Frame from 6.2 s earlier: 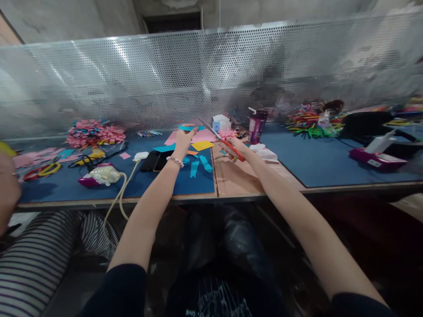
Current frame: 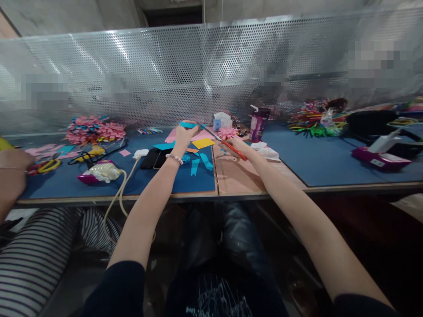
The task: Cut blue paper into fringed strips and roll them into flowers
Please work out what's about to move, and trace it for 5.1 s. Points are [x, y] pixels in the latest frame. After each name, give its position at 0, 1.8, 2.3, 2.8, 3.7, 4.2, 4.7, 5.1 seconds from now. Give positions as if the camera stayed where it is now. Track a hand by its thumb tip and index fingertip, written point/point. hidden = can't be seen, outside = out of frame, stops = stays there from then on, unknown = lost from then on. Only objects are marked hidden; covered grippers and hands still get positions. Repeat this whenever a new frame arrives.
orange-handled scissors: [223, 142] [227, 132] hidden hidden [222, 140] stops
blue paper strip: [190, 125] [198, 128] [193, 125] [188, 122] [191, 123] stops
right hand: [222, 148]/[223, 149] [221, 137]/[225, 140] unknown

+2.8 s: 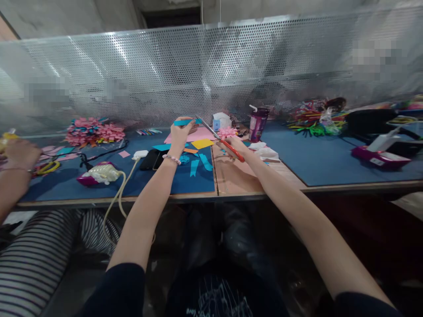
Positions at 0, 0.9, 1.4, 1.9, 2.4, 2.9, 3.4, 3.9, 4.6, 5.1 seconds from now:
orange-handled scissors: hidden [221, 140] [221, 140] [221, 141] [221, 141] [229, 133] [235, 128] [229, 137] [231, 148] [238, 149]
blue paper strip: [187, 122] [190, 124] [191, 125] [191, 125] [191, 125] [188, 125] [202, 141] [195, 162] [195, 168] [195, 168]
orange paper strip: [190, 151] [190, 151] [190, 151] [190, 151] [190, 151] [190, 151] hidden hidden [186, 151] [188, 138]
left hand: [194, 121]/[192, 119] [200, 124]/[197, 122] [201, 125]/[198, 124] [201, 126]/[199, 124] [202, 126]/[199, 124] [198, 124]/[195, 123] [210, 145]/[208, 145] [200, 166]/[196, 164] [185, 153]/[187, 151] [184, 145]/[186, 147]

